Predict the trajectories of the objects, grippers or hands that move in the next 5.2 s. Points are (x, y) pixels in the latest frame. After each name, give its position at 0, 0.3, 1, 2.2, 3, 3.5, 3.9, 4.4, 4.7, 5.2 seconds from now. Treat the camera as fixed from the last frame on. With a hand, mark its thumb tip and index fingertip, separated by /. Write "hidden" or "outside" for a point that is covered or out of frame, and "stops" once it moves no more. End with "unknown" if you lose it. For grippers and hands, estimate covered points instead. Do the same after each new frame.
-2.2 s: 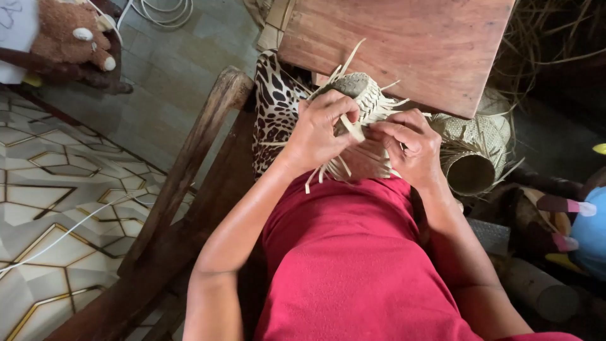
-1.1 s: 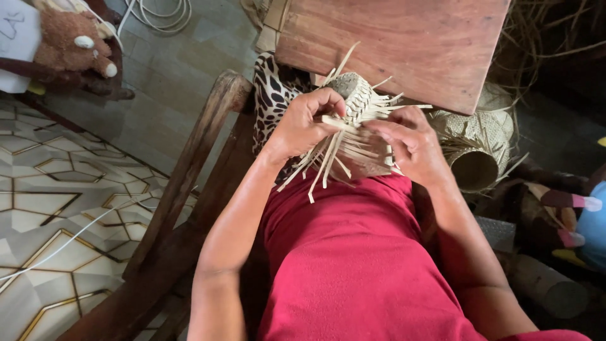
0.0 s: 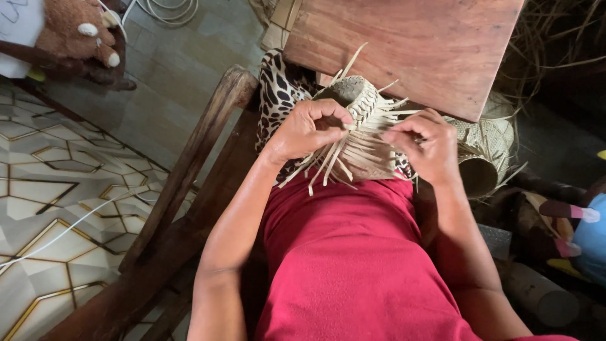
thin metal weaving pick: (419, 140) hidden hidden hidden hidden hidden hidden hidden hidden (395, 137)
left hand: (344, 134)/(352, 124) (346, 133)/(351, 107) (345, 127)/(359, 114) (369, 121)/(368, 115) (352, 167)/(386, 176) (318, 98)/(335, 92) (355, 138)/(355, 135) (353, 135)/(354, 129) (345, 132)/(346, 129) (347, 113)/(346, 112)
right hand: (381, 132)/(391, 133) (405, 133)/(409, 134) (448, 138)/(441, 126) (393, 134)/(384, 133) (377, 131)/(379, 129) (373, 134)/(377, 134) (376, 131)/(376, 132) stops

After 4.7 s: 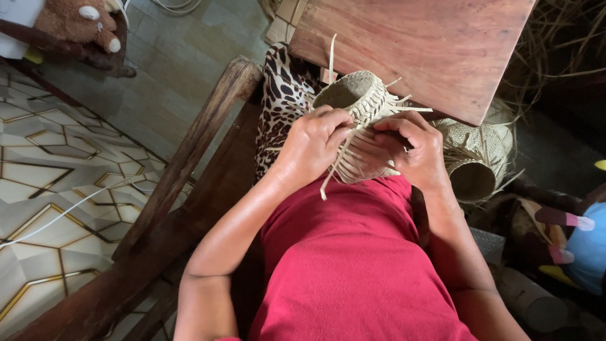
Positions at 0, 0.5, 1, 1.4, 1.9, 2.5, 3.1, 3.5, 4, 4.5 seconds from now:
left hand: (350, 129)/(351, 126) (354, 110)/(352, 108) (352, 115)/(352, 117) (355, 121)/(351, 121) (357, 144)/(363, 123) (354, 132)/(359, 127) (352, 128)/(343, 136) (345, 134)/(349, 115) (353, 133)/(351, 113) (361, 120)/(359, 117)
right hand: (375, 132)/(375, 127) (377, 130)/(378, 127) (373, 132)/(375, 128) (372, 132)/(374, 129) (373, 133)/(373, 132) (381, 134)/(375, 132) (383, 136)/(375, 131) (399, 138)/(389, 137) (412, 141)/(397, 129) (466, 161)/(457, 149)

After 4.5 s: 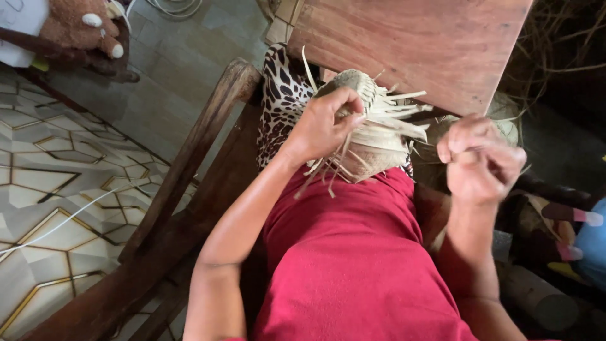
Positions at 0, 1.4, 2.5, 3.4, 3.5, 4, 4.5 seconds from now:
left hand: (359, 119)/(357, 116) (380, 117)/(370, 128) (358, 130)/(356, 122) (360, 119)/(360, 119) (363, 122)/(363, 121) (373, 140)/(362, 142) (360, 115)/(360, 115)
right hand: (465, 158)/(456, 146) (377, 132)/(382, 125) (381, 128)/(380, 130) (373, 147)/(374, 139) (369, 147)/(372, 139) (376, 139)/(377, 139) (381, 135)/(389, 124)

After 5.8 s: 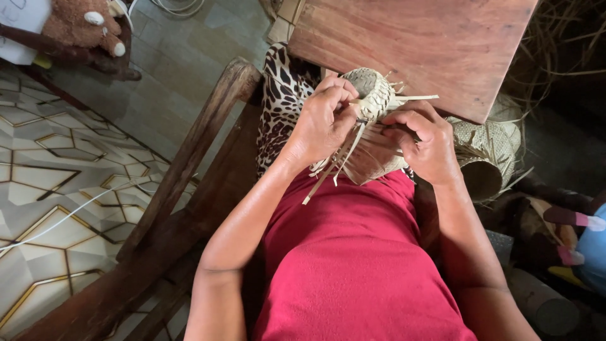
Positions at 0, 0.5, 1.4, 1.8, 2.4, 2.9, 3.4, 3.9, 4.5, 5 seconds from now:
thin metal weaving pick: hidden hidden hidden hidden hidden hidden hidden (472, 140) (433, 139) (433, 142)
left hand: (357, 106)/(352, 107) (361, 111)/(354, 115) (357, 123)/(359, 126) (363, 137)/(368, 121) (360, 132)/(366, 121) (357, 130)/(357, 121) (353, 132)/(361, 115) (351, 127)/(353, 119) (347, 135)/(355, 115) (352, 130)/(355, 116)
right hand: (387, 125)/(386, 122) (382, 125)/(383, 121) (381, 124)/(382, 124) (382, 125)/(382, 123) (385, 130)/(381, 128) (388, 129)/(381, 129) (390, 130)/(384, 126) (421, 132)/(425, 121) (401, 129)/(407, 132) (402, 134)/(406, 137)

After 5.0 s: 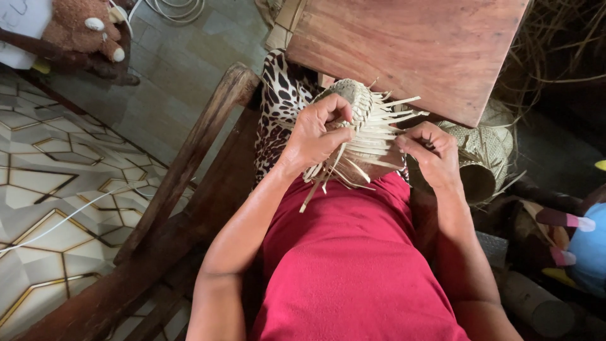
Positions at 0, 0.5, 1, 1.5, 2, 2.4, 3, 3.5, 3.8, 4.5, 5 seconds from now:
left hand: (349, 132)/(352, 119) (344, 142)/(364, 123) (371, 123)/(366, 125) (374, 124)/(372, 123) (365, 109)/(356, 123) (324, 66)/(331, 53) (339, 141)/(382, 144) (309, 99)/(318, 97) (336, 125)/(341, 121) (342, 123)/(345, 121) (343, 126)/(347, 124)
right hand: (397, 137)/(402, 140) (442, 132)/(435, 123) (391, 144)/(381, 139) (393, 139)/(380, 142) (374, 136)/(374, 136) (374, 136)/(373, 138) (383, 136)/(381, 138) (372, 137)/(375, 135) stops

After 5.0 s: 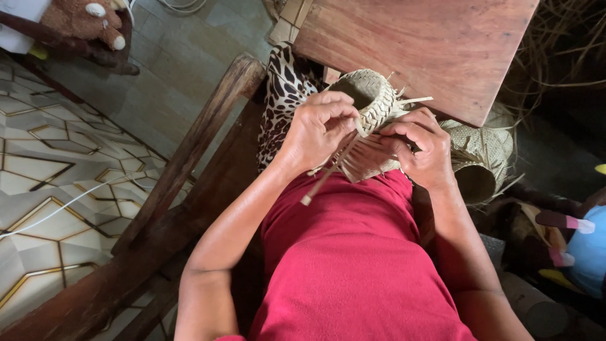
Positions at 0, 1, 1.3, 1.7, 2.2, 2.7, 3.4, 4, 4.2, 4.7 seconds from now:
left hand: (354, 120)/(358, 117) (355, 122)/(353, 123) (356, 116)/(354, 120) (361, 98)/(359, 108) (353, 96)/(355, 103) (356, 101)/(354, 107) (364, 114)/(364, 102) (369, 120)/(370, 114) (365, 119)/(363, 109) (367, 118)/(369, 118)
right hand: (382, 134)/(383, 133) (383, 130)/(382, 131) (382, 126)/(380, 128) (380, 121)/(381, 122) (381, 121)/(383, 119) (382, 122)/(383, 122) (382, 121)/(384, 121) (385, 125)/(382, 124) (389, 123)/(384, 123) (407, 126)/(388, 128)

